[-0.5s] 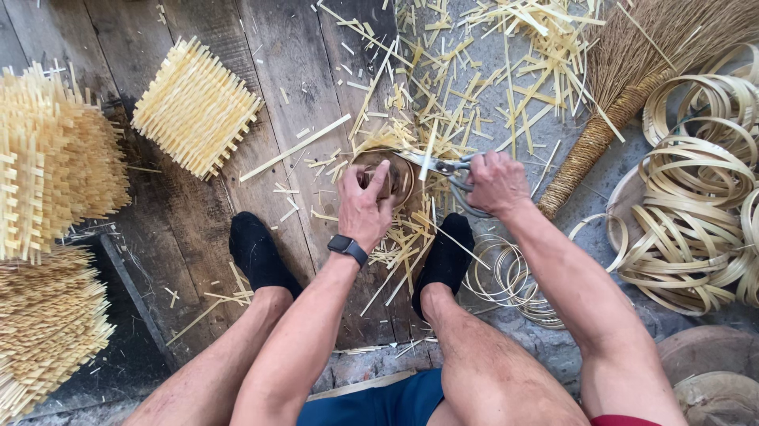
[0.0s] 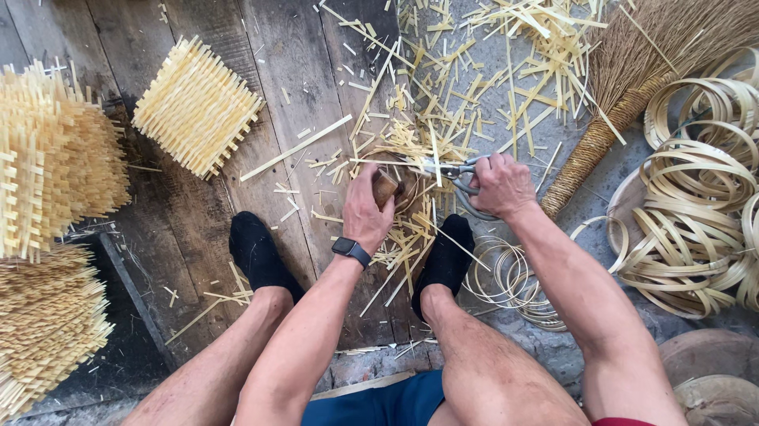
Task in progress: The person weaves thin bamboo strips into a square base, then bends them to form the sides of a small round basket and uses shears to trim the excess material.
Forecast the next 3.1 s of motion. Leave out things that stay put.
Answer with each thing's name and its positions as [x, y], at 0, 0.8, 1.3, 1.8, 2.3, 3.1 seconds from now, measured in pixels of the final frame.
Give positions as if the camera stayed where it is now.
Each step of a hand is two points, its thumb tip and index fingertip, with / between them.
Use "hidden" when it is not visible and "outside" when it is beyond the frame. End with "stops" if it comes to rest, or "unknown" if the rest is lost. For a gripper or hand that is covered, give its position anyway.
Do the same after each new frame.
metal shears: [453, 173] [436, 171] [452, 176] [485, 149] stops
small round bamboo basket: [391, 187] [395, 192] [393, 193] [402, 200] [395, 193] [391, 217]
small wooden block: [384, 188] [394, 195] [390, 198] [403, 207] [391, 188] hidden
left hand: [388, 198]/[373, 160] [378, 202]/[401, 184] [378, 204]/[396, 178] [385, 183]/[383, 171] [366, 189]/[376, 192] [375, 201]/[376, 182]
right hand: [470, 180]/[485, 170] [455, 188]/[476, 169] [467, 189]/[485, 186] [432, 193]/[437, 180] [423, 196]/[422, 196] [394, 205]/[402, 200]

